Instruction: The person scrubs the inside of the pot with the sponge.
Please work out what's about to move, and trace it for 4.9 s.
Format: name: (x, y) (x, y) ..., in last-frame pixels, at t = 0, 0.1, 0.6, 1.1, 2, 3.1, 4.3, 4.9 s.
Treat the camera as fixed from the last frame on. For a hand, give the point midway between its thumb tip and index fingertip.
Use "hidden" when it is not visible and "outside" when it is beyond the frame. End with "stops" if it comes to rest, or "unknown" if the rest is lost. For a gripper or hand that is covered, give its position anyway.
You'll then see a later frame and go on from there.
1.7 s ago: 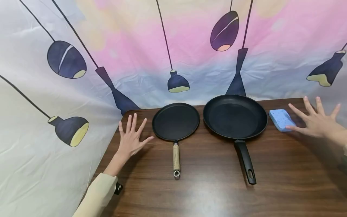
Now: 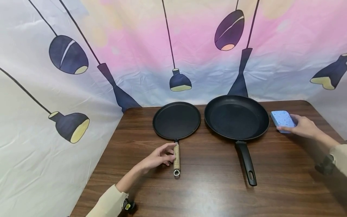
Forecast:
light blue sponge: (283, 121) (283, 121) (287, 118) (277, 112) (228, 106) (187, 119) (178, 128) (181, 123)
right hand: (284, 120) (284, 120) (288, 117) (277, 111) (225, 105) (185, 120) (176, 129) (180, 124)

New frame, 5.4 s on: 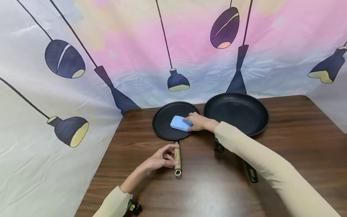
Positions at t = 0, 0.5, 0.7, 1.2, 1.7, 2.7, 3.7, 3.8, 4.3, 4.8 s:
light blue sponge: (181, 124) (180, 127) (179, 122) (178, 119) (174, 122) (167, 121) (162, 119) (162, 121) (169, 128) (165, 124)
right hand: (181, 125) (178, 129) (178, 124) (175, 122) (172, 124) (165, 124) (161, 123) (162, 124) (169, 131) (164, 128)

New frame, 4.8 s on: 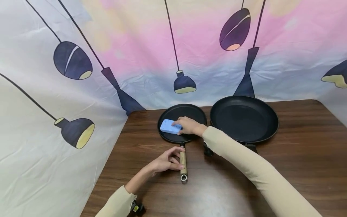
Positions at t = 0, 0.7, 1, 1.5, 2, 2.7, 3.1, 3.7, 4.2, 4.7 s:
light blue sponge: (171, 127) (188, 131) (186, 130) (186, 132) (181, 133) (174, 114) (189, 111) (192, 119) (192, 113) (183, 111)
right hand: (170, 130) (189, 129) (187, 130) (189, 129) (181, 133) (171, 116) (186, 115) (186, 124) (188, 120) (179, 114)

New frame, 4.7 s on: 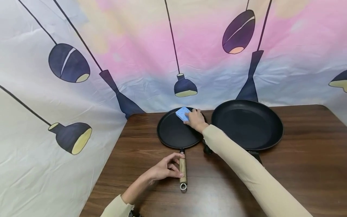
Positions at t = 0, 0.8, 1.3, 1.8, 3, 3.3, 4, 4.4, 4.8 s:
light blue sponge: (184, 115) (170, 132) (182, 138) (183, 139) (181, 115) (180, 114) (168, 126) (180, 115) (185, 115)
right hand: (180, 117) (168, 135) (181, 140) (183, 139) (177, 118) (174, 119) (166, 127) (177, 118) (181, 119)

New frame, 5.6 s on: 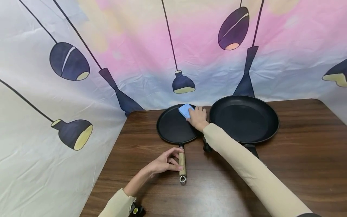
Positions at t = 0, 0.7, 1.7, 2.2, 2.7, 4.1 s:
light blue sponge: (187, 112) (181, 115) (189, 112) (174, 128) (189, 114) (185, 115)
right hand: (181, 117) (178, 120) (184, 118) (173, 131) (186, 118) (182, 117)

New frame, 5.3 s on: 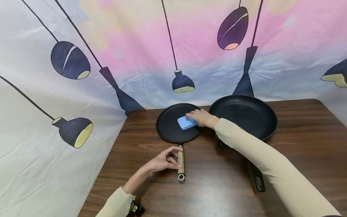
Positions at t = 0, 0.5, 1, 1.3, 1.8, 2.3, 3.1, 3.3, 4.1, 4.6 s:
light blue sponge: (188, 122) (189, 117) (186, 127) (176, 129) (175, 133) (189, 129) (210, 104) (219, 103) (230, 107) (246, 101)
left hand: (177, 159) (178, 159) (178, 159) (178, 159) (178, 159) (178, 159) (179, 158) (189, 153) (253, 168) (257, 170)
right hand: (188, 121) (189, 117) (184, 130) (173, 134) (173, 136) (189, 129) (209, 107) (219, 106) (231, 108) (246, 104)

